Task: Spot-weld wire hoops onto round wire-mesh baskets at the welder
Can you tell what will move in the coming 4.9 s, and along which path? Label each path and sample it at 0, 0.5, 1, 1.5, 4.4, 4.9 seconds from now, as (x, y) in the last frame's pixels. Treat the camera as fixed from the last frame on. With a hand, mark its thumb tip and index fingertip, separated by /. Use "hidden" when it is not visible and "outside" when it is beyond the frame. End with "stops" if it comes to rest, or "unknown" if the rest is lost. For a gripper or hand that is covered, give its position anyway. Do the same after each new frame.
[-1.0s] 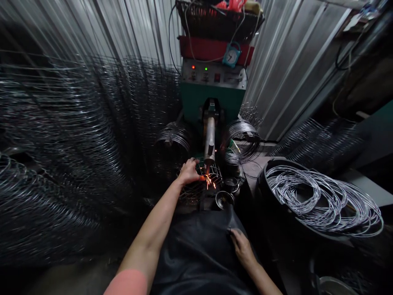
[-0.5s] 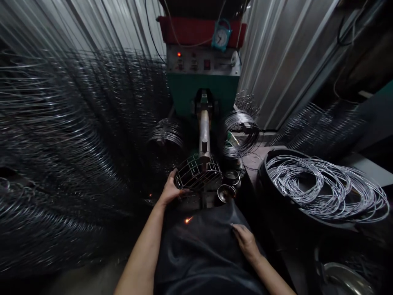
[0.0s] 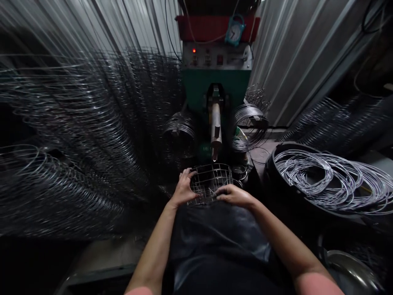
round wire-mesh basket: (210, 184) (215, 182) (215, 179) (215, 175) hidden hidden
left hand: (200, 194)/(196, 172) (207, 190)/(208, 167) (207, 187)/(208, 165) (209, 181)/(208, 160) unknown
right hand: (216, 197)/(211, 197) (218, 183)/(215, 181) (218, 186)/(214, 184) (216, 177)/(214, 176) (337, 277)/(338, 279) (348, 276)/(352, 282)

